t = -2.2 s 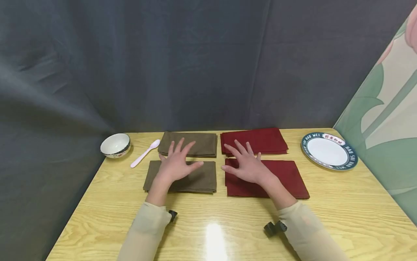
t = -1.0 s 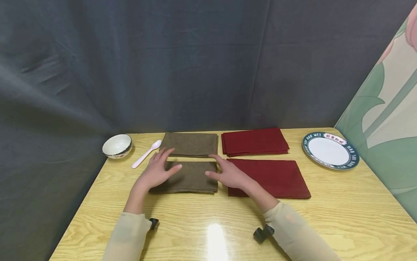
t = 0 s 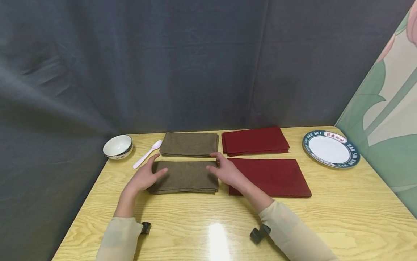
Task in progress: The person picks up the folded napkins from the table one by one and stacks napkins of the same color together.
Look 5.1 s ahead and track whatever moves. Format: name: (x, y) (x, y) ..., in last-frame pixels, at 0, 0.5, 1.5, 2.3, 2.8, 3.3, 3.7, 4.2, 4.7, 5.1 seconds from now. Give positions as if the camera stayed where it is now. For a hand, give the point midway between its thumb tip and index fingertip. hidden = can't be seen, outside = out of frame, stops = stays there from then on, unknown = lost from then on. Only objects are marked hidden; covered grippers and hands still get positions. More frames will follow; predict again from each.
folded olive-brown napkin: (184, 177) (184, 177) (184, 179) (185, 180) (185, 180) (186, 179) (187, 176) (188, 170) (188, 164) (189, 159)
left hand: (167, 161) (163, 162) (163, 166) (164, 168) (164, 166) (164, 164) (165, 160) (166, 156) (166, 150) (167, 144)
right hand: (213, 161) (216, 159) (218, 162) (218, 164) (218, 164) (219, 162) (220, 158) (221, 153) (220, 147) (221, 143)

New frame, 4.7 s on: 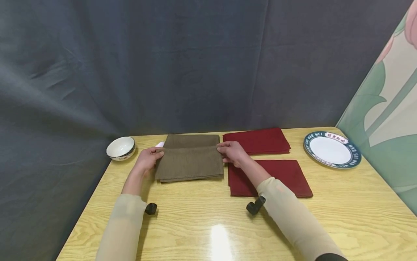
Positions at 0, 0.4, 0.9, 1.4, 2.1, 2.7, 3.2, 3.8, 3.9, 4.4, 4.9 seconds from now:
folded olive-brown napkin: (190, 165) (191, 160) (191, 154) (191, 150) stops
left hand: (168, 151) (169, 145) (171, 141) (171, 137) (170, 133) (172, 133) (171, 135) (171, 134) (173, 135) (192, 144) (205, 153)
right hand: (222, 147) (222, 144) (223, 141) (223, 137) (221, 135) (223, 135) (231, 134) (238, 139) (240, 139) (243, 147) (252, 155)

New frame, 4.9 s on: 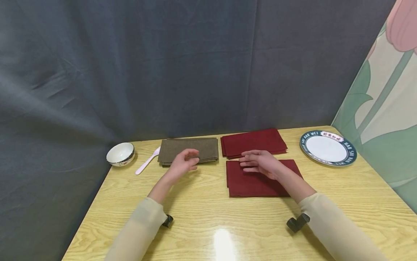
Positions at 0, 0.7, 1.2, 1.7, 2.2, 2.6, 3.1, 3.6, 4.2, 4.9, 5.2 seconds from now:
folded dark red napkin: (267, 178) (267, 178) (267, 178) (267, 178) (267, 178) (264, 179) (263, 180) (262, 183) (262, 182) (260, 177) (259, 173)
left hand: (203, 155) (220, 165) (225, 166) (230, 167) (232, 167) (231, 167) (232, 165) (233, 165) (234, 163) (232, 158) (230, 155)
right hand: (249, 155) (274, 156) (291, 158) (308, 158) (302, 167) (297, 167) (295, 162) (293, 164) (292, 164) (290, 158) (289, 154)

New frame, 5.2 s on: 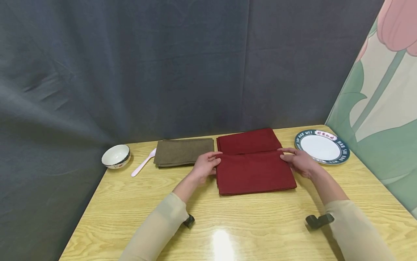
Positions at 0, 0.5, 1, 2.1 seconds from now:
folded dark red napkin: (255, 173) (251, 165) (250, 159) (249, 149)
left hand: (226, 155) (223, 149) (222, 144) (222, 137)
right hand: (284, 153) (280, 146) (278, 141) (276, 132)

